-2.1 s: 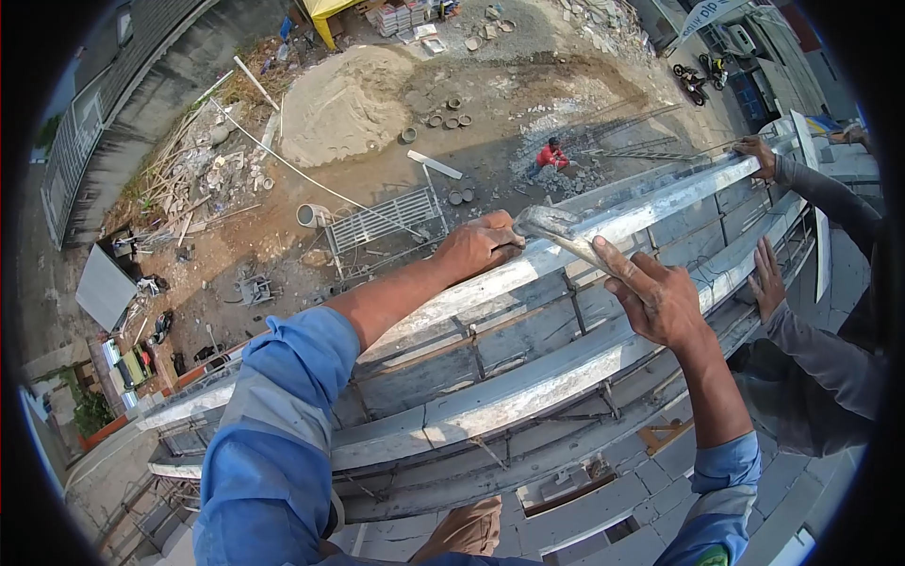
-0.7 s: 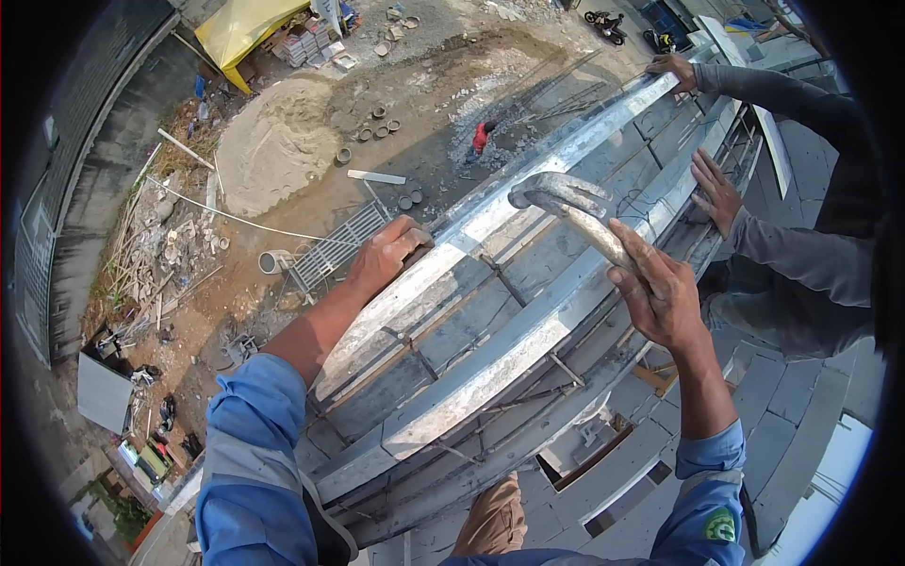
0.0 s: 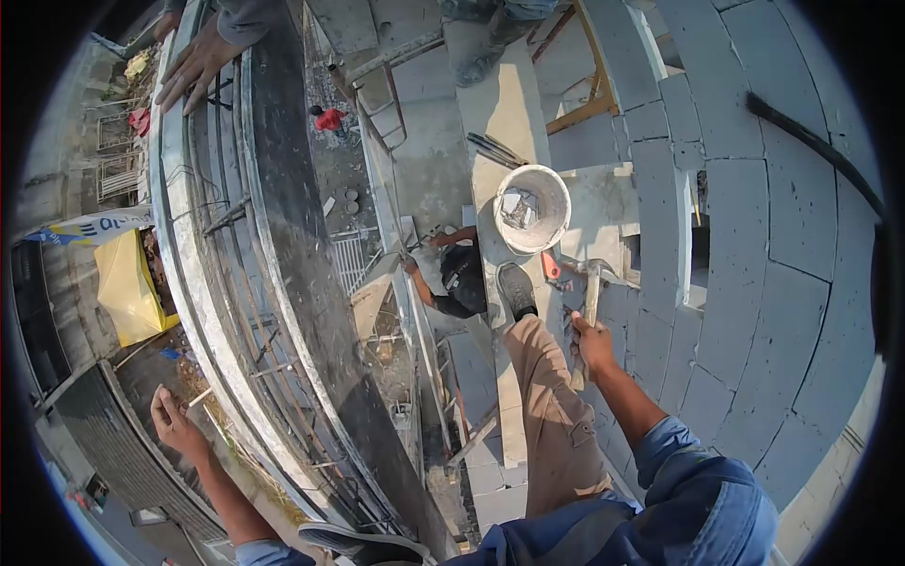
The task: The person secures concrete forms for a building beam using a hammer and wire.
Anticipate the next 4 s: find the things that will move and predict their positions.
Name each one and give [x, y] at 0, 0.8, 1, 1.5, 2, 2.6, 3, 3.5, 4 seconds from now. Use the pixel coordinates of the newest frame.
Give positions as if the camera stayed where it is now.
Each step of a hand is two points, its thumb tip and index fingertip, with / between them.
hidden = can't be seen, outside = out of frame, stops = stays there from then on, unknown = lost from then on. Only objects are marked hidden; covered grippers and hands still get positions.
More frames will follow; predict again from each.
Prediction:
claw hammer with wooden handle: [590, 311] [558, 297] [567, 277] [572, 266] [570, 261] [543, 268] [556, 281] [331, 214] [245, 251]
small steel nail: hidden hidden hidden hidden hidden [539, 212] [537, 234] [191, 398] [223, 319]
left hand: [164, 391]/[165, 386] [529, 230]/[522, 230] [528, 231]/[521, 227] [528, 213]/[526, 206] [525, 206]/[523, 206] [543, 210]/[540, 208] [552, 227]/[545, 217] [189, 393]/[197, 389] [218, 316]/[228, 310]
right hand: [571, 315]/[572, 328] [553, 291]/[552, 299] [562, 276]/[560, 282] [566, 265]/[562, 270] [563, 262]/[558, 268] [545, 268]/[543, 278] [547, 291]/[544, 295] [340, 264]/[344, 243] [256, 291]/[254, 265]

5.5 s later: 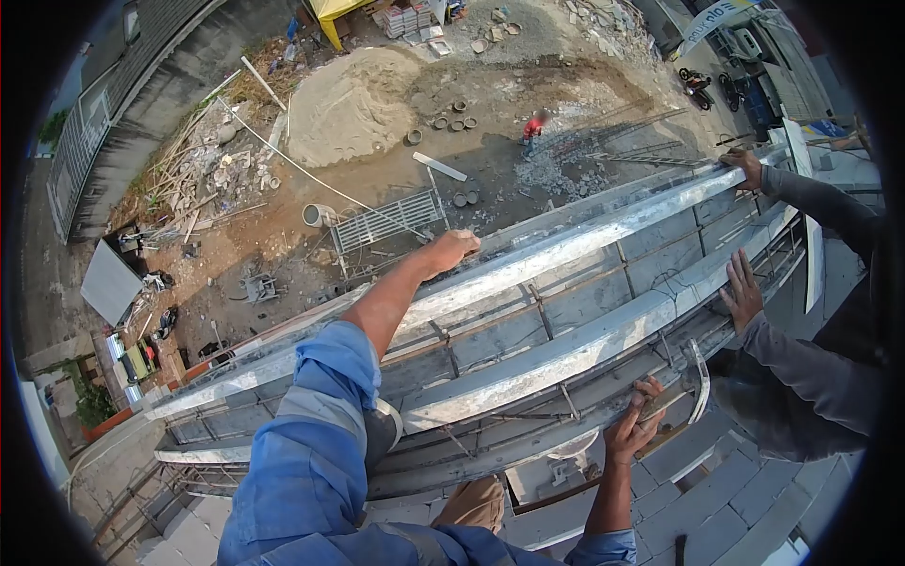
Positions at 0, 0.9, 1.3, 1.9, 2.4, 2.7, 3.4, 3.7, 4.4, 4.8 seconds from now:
claw hammer with wooden handle: [667, 398] [669, 401] [670, 404] [652, 375] [540, 290] [525, 267] [533, 264] [552, 252] [548, 256] [547, 260]
left hand: [478, 242]/[479, 250] [480, 242]/[479, 252] [484, 262]/[489, 253] [476, 267]/[482, 262] [472, 275]/[485, 264] stops
right hand: [638, 397]/[643, 387] [641, 400]/[642, 386] [640, 401]/[643, 386] [626, 390]/[640, 377] [567, 322]/[564, 280] [564, 294]/[545, 251] [570, 288]/[554, 249] [570, 280]/[561, 240] [571, 285]/[564, 246] [569, 287]/[559, 246]

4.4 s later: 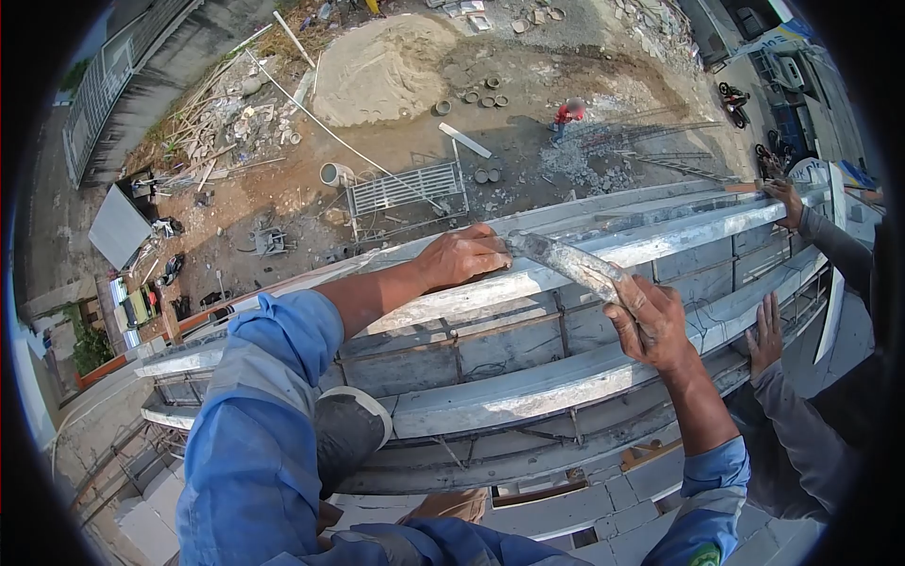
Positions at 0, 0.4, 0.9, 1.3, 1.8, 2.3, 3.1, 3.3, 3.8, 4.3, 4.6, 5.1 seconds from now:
claw hammer with wooden handle: [587, 272] [583, 274] [563, 274] [563, 276] [621, 275] [584, 275] [597, 270] [578, 272] [573, 267] [557, 276] [553, 273] [570, 264]
left hand: [491, 267]/[504, 262] [488, 266]/[505, 262] [489, 262]/[506, 258] [491, 264]/[505, 259] [491, 266]/[508, 260] [491, 263]/[506, 260] [503, 260]/[507, 241] [509, 268]/[496, 242] [515, 265]/[502, 236] [511, 261]/[511, 231] [511, 264]/[505, 239] [514, 263]/[506, 243]
right hand: [605, 308]/[608, 265] [600, 307]/[601, 262] [596, 305]/[582, 264] [594, 306]/[585, 264] [611, 311]/[621, 270] [605, 304]/[599, 264] [609, 302]/[614, 260] [601, 303]/[597, 264] [592, 303]/[591, 263] [582, 309]/[579, 270] [578, 309]/[579, 269] [585, 303]/[588, 258]

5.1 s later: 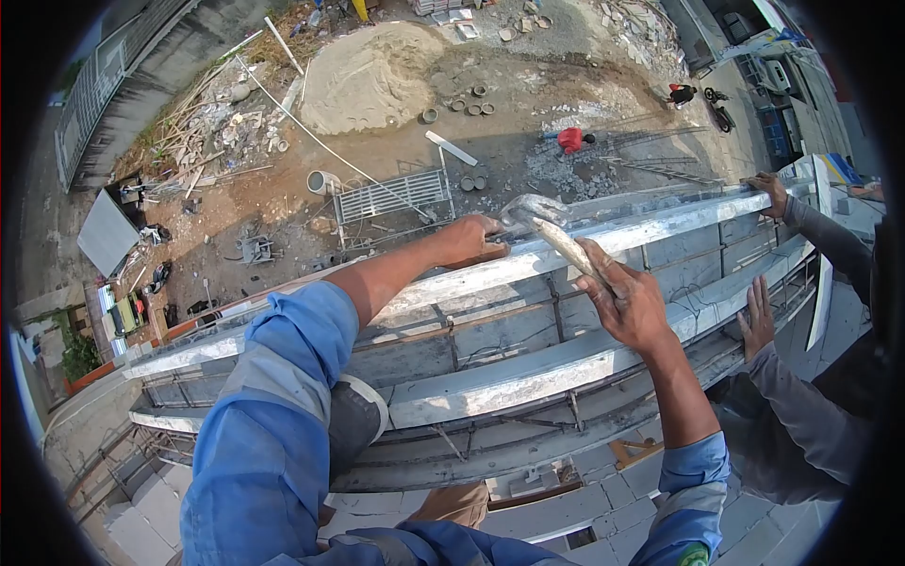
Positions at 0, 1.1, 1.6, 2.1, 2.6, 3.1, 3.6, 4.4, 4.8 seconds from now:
claw hammer with wooden handle: [564, 245] [578, 219] [547, 252] [558, 235] [551, 230] [585, 202] [596, 202] [536, 255] [532, 248]
left hand: [508, 252]/[499, 234] [504, 253]/[499, 230] [503, 255]/[496, 231] [504, 256]/[497, 233] [489, 268]/[491, 238] [488, 272]/[490, 241] [485, 268]/[488, 237] stops
right hand: [581, 282]/[582, 239] [578, 271]/[582, 219] [573, 286]/[572, 243] [577, 282]/[577, 235] [575, 275]/[571, 232] [588, 257]/[586, 211] [596, 249]/[600, 220] [578, 264]/[577, 226] [577, 268]/[567, 226]

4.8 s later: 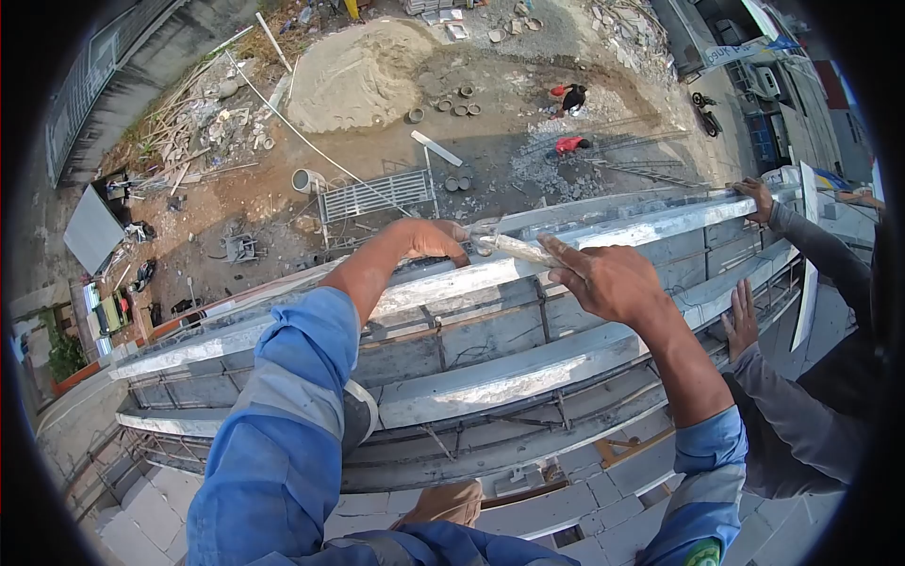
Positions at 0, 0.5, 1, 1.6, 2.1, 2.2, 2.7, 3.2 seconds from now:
claw hammer with wooden handle: [520, 250] [589, 198] [621, 189] [583, 223] [537, 228] [537, 224] [617, 147] [533, 223]
right hand: [565, 270]/[556, 229] [601, 249]/[602, 206] [616, 231]/[608, 186] [601, 234]/[625, 223] [562, 205]/[581, 213] [564, 203]/[587, 212] [617, 157]/[607, 183] [578, 193]/[592, 207]

